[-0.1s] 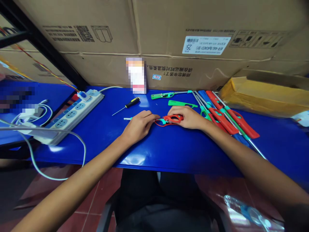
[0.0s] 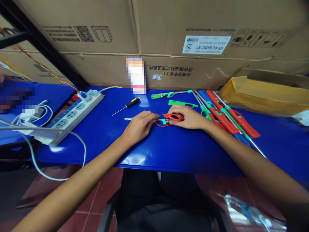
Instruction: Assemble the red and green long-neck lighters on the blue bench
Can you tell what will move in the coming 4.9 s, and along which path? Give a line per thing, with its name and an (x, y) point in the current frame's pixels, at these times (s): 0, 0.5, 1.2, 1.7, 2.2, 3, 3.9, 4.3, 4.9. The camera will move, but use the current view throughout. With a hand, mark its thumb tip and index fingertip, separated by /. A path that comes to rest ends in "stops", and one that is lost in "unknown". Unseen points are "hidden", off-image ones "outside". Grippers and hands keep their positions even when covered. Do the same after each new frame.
left hand: (156, 119)/(160, 119) (154, 120)/(156, 119) (154, 121)/(158, 120) (147, 119)/(151, 119) (148, 120)/(152, 120) (147, 120)/(155, 120) (147, 121)/(155, 118) (146, 121)/(162, 118) (147, 119)/(162, 117)
right hand: (170, 122)/(169, 119) (168, 128)/(168, 119) (168, 127)/(173, 122) (168, 127)/(174, 122) (167, 127)/(174, 121) (168, 126)/(169, 120) (177, 122)/(171, 124) (175, 122)/(172, 124) (172, 122)/(166, 122)

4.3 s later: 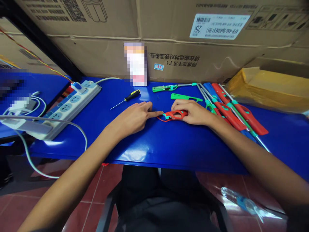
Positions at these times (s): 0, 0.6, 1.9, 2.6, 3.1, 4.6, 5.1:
left hand: (146, 115)/(163, 113) (148, 114)/(164, 112) (149, 115)/(162, 113) (148, 115)/(161, 115) (146, 115)/(163, 114) (150, 116)/(156, 116) (149, 115)/(154, 119)
right hand: (178, 117)/(175, 119) (174, 117)/(168, 117) (176, 117)/(167, 117) (178, 117)/(173, 119) (176, 117)/(173, 119) (179, 121)/(175, 117) (174, 125)/(172, 119)

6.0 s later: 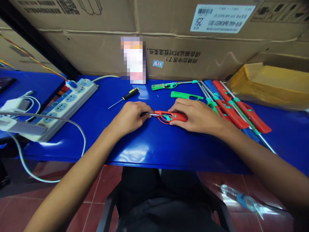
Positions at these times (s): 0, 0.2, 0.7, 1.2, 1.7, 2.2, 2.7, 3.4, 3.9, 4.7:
left hand: (150, 115)/(154, 116) (150, 114)/(154, 115) (151, 114)/(155, 113) (154, 115)/(157, 114) (164, 120)/(167, 116) (162, 118)/(165, 116) (164, 120)/(163, 117) (161, 123)/(164, 113) (162, 119)/(161, 113) (160, 118)/(160, 113)
right hand: (171, 122)/(170, 116) (171, 123)/(170, 116) (168, 125)/(167, 117) (167, 124)/(168, 119) (167, 124)/(167, 117) (173, 123)/(171, 119) (175, 122)/(172, 117) (176, 123)/(174, 115) (177, 120)/(174, 119) (181, 119)/(175, 114)

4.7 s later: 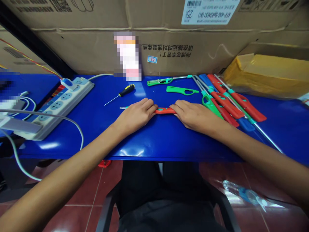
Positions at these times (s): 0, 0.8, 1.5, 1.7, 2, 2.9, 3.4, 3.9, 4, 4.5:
right hand: (178, 113)/(171, 108) (173, 111)/(166, 106) (172, 111)/(166, 103) (173, 110)/(166, 102) (173, 110)/(167, 101) (172, 111)/(169, 100) (177, 108)/(168, 98) (176, 108)/(168, 99) (176, 108)/(167, 99) (173, 113)/(164, 99)

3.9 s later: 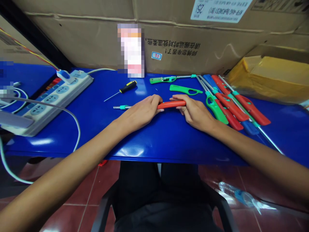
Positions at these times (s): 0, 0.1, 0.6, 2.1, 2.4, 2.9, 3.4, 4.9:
red long-neck lighter body: (168, 106) (168, 105) (168, 106) (169, 110) (168, 109) (169, 111) (168, 114) (164, 105)
red lighter casing half: (171, 104) (171, 104) (172, 104) (172, 108) (171, 108) (171, 110) (171, 112) (165, 105)
left hand: (162, 109)/(160, 106) (162, 109)/(160, 106) (161, 109)/(159, 106) (163, 112)/(161, 108) (163, 114)/(162, 107) (163, 116)/(160, 110) (162, 114)/(157, 114) (159, 107)/(157, 105)
right hand: (179, 107)/(171, 98) (179, 108)/(171, 98) (176, 112)/(168, 97) (177, 112)/(168, 106) (177, 112)/(168, 107) (177, 114)/(168, 108) (176, 116)/(166, 110) (169, 108)/(168, 108)

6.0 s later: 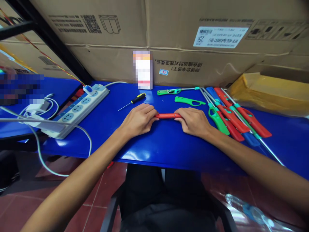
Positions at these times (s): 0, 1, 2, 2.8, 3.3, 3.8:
red long-neck lighter body: (168, 117) (169, 115) (166, 118) (167, 119) (162, 120) (162, 120)
red lighter casing half: (169, 115) (171, 113) (168, 117) (168, 117) (163, 119) (162, 120)
left hand: (157, 116)/(156, 117) (141, 117)/(141, 115) (151, 120)/(154, 117) (155, 121)/(158, 119) stops
right hand: (177, 117)/(175, 117) (179, 116)/(177, 116) (177, 118)/(175, 119) (174, 120)/(172, 119) (158, 121)/(159, 121) (159, 121)/(158, 122)

